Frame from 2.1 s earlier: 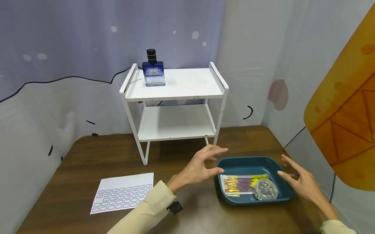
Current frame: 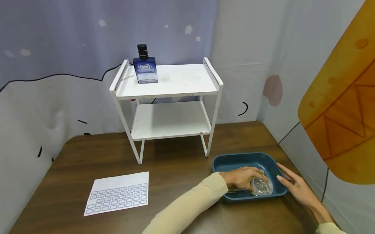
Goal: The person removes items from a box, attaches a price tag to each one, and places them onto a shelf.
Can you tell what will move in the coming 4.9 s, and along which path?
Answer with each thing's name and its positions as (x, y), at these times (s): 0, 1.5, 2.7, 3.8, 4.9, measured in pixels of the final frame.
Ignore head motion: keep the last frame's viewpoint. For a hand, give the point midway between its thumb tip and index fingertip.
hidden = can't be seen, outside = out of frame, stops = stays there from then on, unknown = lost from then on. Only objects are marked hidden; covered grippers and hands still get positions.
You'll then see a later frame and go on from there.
round clear plastic jar of metal tacks: (262, 186) (263, 186) (244, 164) (183, 182) (180, 182)
left hand: (259, 186) (261, 187) (242, 166) (183, 184) (180, 184)

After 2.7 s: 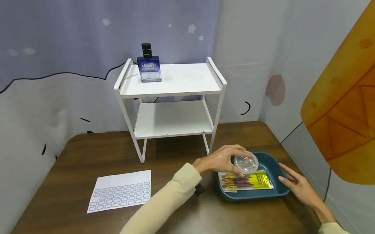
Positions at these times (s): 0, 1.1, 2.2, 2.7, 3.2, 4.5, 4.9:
round clear plastic jar of metal tacks: (246, 163) (185, 181) stops
left hand: (245, 166) (185, 183) (182, 183) (176, 177) (149, 172) (109, 181) (106, 180)
right hand: (274, 168) (275, 169) (275, 168) (280, 162) (245, 145) (132, 212) unknown

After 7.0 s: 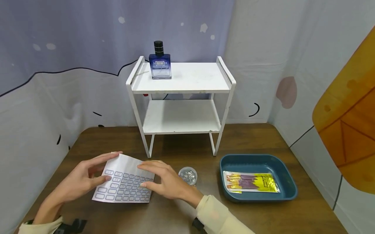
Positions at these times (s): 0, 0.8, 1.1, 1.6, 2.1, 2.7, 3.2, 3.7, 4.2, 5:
white sheet of blue-bordered price labels: (125, 180) (150, 184) (152, 185) (161, 182) (175, 188) (183, 192) (185, 190) (172, 176) (177, 186) (178, 189)
left hand: (115, 166) (133, 161) (136, 161) (137, 162) (150, 168) (156, 173) (162, 169) (165, 169) (171, 169) (171, 168)
right hand: (139, 174) (159, 172) (161, 173) (169, 171) (176, 172) (182, 170) (182, 168) (178, 166) (173, 171) (172, 169)

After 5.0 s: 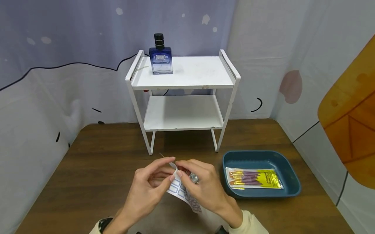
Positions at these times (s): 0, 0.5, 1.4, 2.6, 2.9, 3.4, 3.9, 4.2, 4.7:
white sheet of blue-bordered price labels: (181, 189) (180, 188) (173, 182) (128, 181) (119, 183) (113, 185) stops
small white price sticker: hidden (177, 172) (175, 170) (194, 168) (192, 168) (194, 169) (196, 168) (198, 168) (202, 167)
left hand: (173, 167) (172, 166) (160, 166) (96, 178) (85, 180) (78, 182) (118, 165) (169, 173) (190, 178)
right hand: (175, 167) (175, 168) (177, 168) (195, 165) (194, 166) (194, 167) (196, 166) (198, 166) (202, 165)

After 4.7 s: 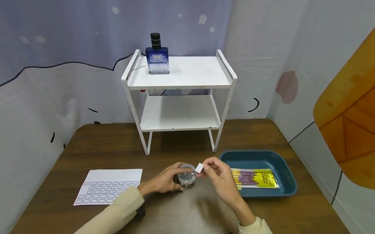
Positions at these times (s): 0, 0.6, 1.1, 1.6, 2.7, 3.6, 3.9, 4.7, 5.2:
round clear plastic jar of metal tacks: (186, 176) (186, 176) (185, 173) (187, 164) (190, 160) (189, 160) (187, 160) stops
small white price sticker: (199, 168) (199, 168) (198, 168) (201, 162) (198, 159) (194, 162) (192, 161) (191, 160) (190, 159)
left hand: (187, 178) (188, 176) (186, 171) (187, 161) (189, 158) (188, 158) (187, 158) (186, 157) (183, 156)
right hand: (199, 165) (200, 166) (199, 166) (202, 160) (199, 157) (195, 160) stops

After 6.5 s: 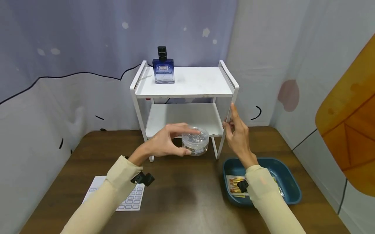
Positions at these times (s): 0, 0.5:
round clear plastic jar of metal tacks: (195, 142) (199, 93)
left hand: (193, 142) (197, 95)

